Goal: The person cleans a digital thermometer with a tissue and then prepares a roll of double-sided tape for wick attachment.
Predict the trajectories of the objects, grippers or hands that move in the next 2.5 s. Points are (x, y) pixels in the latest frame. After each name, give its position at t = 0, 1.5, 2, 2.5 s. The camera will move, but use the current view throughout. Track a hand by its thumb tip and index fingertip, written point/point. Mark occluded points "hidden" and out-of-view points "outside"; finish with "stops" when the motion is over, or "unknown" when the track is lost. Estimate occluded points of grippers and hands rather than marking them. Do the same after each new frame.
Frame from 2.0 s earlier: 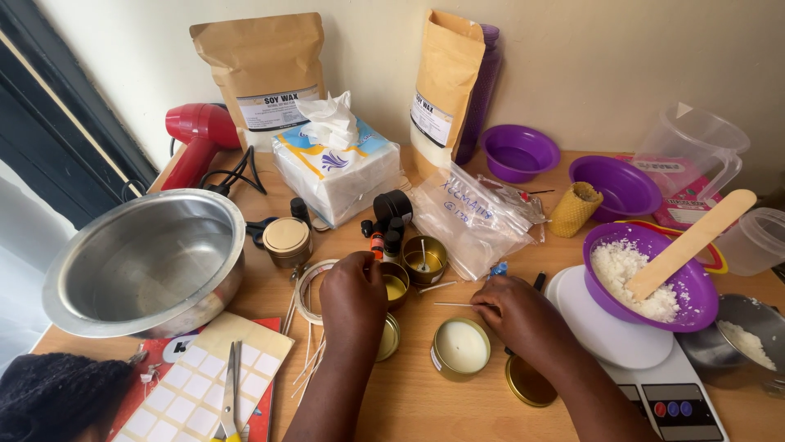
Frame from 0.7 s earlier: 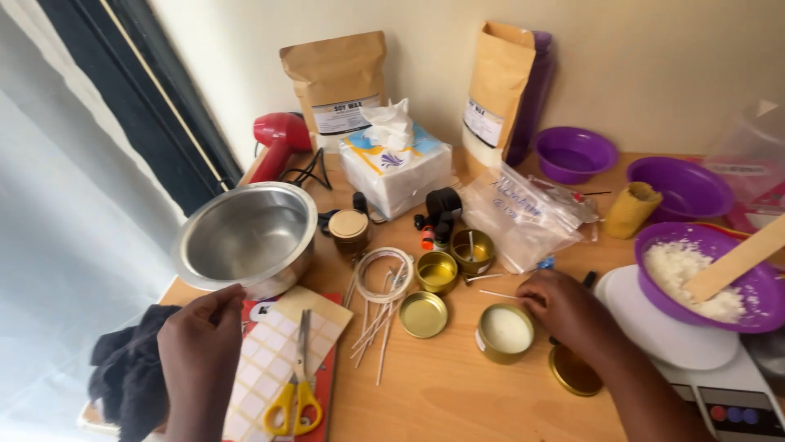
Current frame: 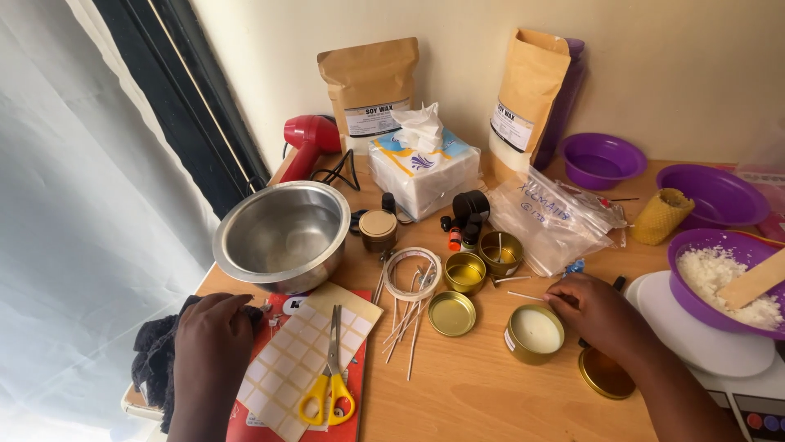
left hand: (235, 316)/(250, 300) (324, 382)/(341, 362) (481, 352)/(492, 341) (209, 405)/(208, 396)
right hand: (547, 297)/(546, 302) (546, 307)/(543, 308) (546, 302)/(550, 307) (568, 272)/(565, 267)

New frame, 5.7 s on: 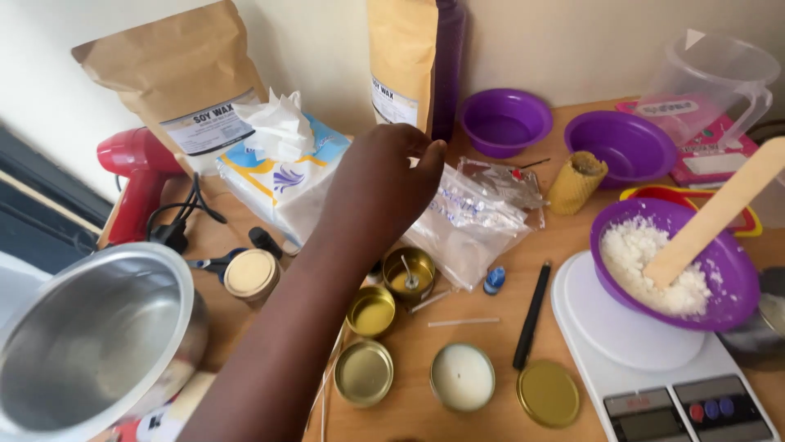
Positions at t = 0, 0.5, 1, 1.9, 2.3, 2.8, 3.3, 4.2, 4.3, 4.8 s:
roll of white double-sided tape: (310, 332) (310, 332) (310, 322) (474, 289) (487, 314) (501, 317) (489, 311) (484, 325) (483, 323) (484, 307)
left hand: (436, 144)/(426, 155) (338, 376)/(338, 366) (304, 374)/(311, 387) (433, 318)/(450, 317) (432, 348)/(462, 322) (481, 369)/(490, 352) (492, 383)/(481, 340) (496, 385)/(494, 383) (491, 380)/(482, 386) (482, 376)/(494, 360)

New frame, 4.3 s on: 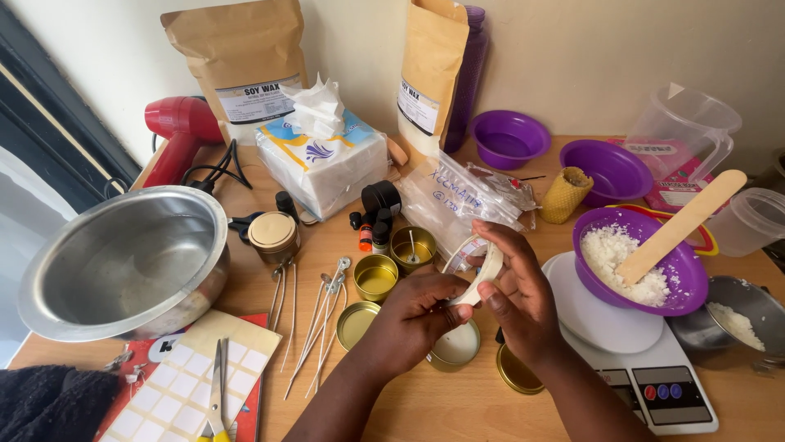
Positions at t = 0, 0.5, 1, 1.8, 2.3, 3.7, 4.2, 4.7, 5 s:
left hand: (475, 307)/(466, 317) (468, 308)/(478, 299) (490, 327)/(484, 318) (494, 327)/(478, 316) (490, 326)/(477, 315) (489, 321)/(470, 317) (483, 323)/(486, 309) (485, 321)/(481, 324) (485, 326)/(486, 309)
right hand: (485, 287)/(479, 231) (509, 266)/(484, 220) (493, 292)/(491, 233) (485, 282)/(472, 229) (479, 288)/(471, 226) (480, 284)/(467, 226) (473, 301)/(475, 219) (481, 299)/(480, 229) (475, 304)/(481, 224)

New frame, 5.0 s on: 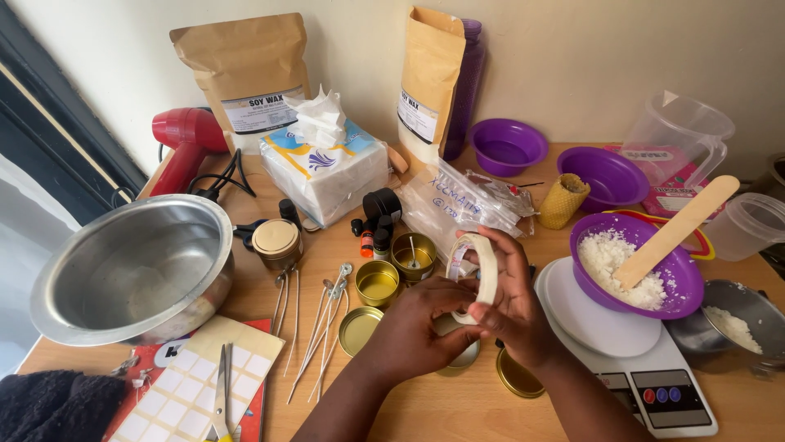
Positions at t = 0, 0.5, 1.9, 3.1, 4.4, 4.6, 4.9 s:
roll of white double-sided tape: (471, 277) (476, 280) (428, 257) (468, 325) (471, 316) (467, 321) (467, 323)
left hand: (485, 329)/(486, 312) (489, 329)/(471, 330) (464, 294)/(447, 295) (458, 335)/(469, 356) (454, 338)/(465, 344) (453, 330)/(466, 347) (460, 331)/(466, 351)
right hand: (474, 307)/(481, 230) (490, 295)/(482, 237) (458, 301)/(457, 274) (495, 296)/(472, 284) (496, 289)/(472, 276) (493, 290)/(469, 280) (488, 294)/(464, 280)

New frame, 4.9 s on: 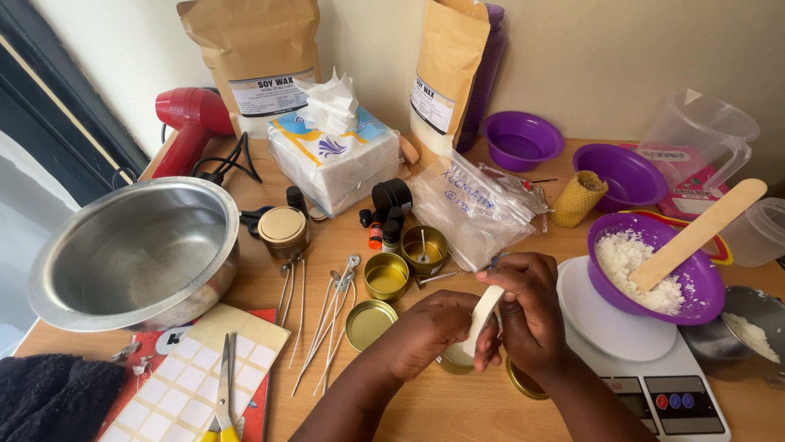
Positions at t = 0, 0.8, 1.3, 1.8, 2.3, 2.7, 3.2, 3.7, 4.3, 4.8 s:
roll of white double-sided tape: (485, 319) (490, 309) (498, 315) (500, 312) (503, 308) (511, 286) (498, 273) (495, 305) (477, 273) (478, 279)
left hand: (477, 328)/(484, 349) (472, 334)/(484, 346) (477, 337)/(511, 353) (478, 331)/(493, 354) (479, 340)/(502, 351) (500, 307)/(504, 300) (467, 273)/(447, 279) (476, 326)/(490, 325) (457, 300)/(472, 290) (460, 302)/(477, 295)
right hand: (507, 290)/(482, 276) (517, 288)/(489, 266) (520, 296)/(494, 279) (517, 294)/(495, 277) (521, 289)/(500, 275) (550, 276)/(533, 265) (537, 282)/(530, 271) (524, 289)/(523, 299) (500, 276)/(493, 290) (478, 284)/(496, 302)

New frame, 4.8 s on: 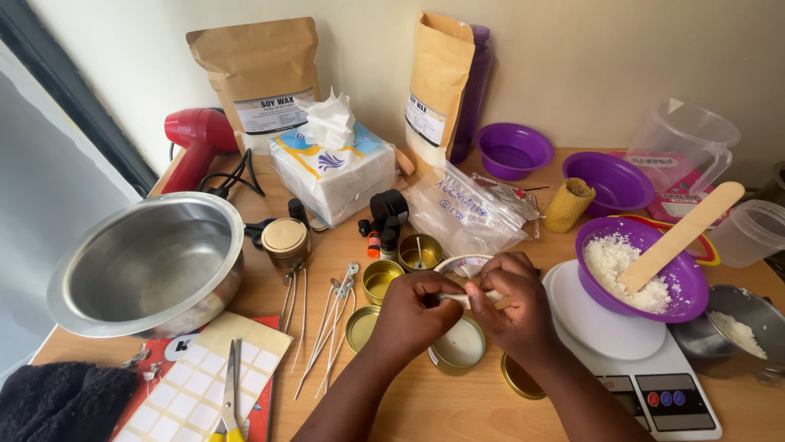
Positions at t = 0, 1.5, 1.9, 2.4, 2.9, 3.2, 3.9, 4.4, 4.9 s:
roll of white double-sided tape: (469, 280) (461, 263) (475, 258) (476, 261) (464, 262) (471, 259) (462, 259) (464, 260) (469, 258)
left hand: (452, 302)/(468, 295) (455, 271)/(446, 254) (456, 272)/(445, 253) (460, 274)/(449, 257) (455, 271)/(445, 251) (460, 271)/(451, 252) (451, 266)/(443, 252) stops
right hand: (468, 284)/(487, 302) (492, 268)/(485, 243) (519, 259)/(505, 242) (512, 266)/(502, 242) (501, 263)/(494, 242) (508, 262)/(503, 246) (494, 265)/(502, 237) (499, 263)/(498, 243) (505, 260)/(504, 244)

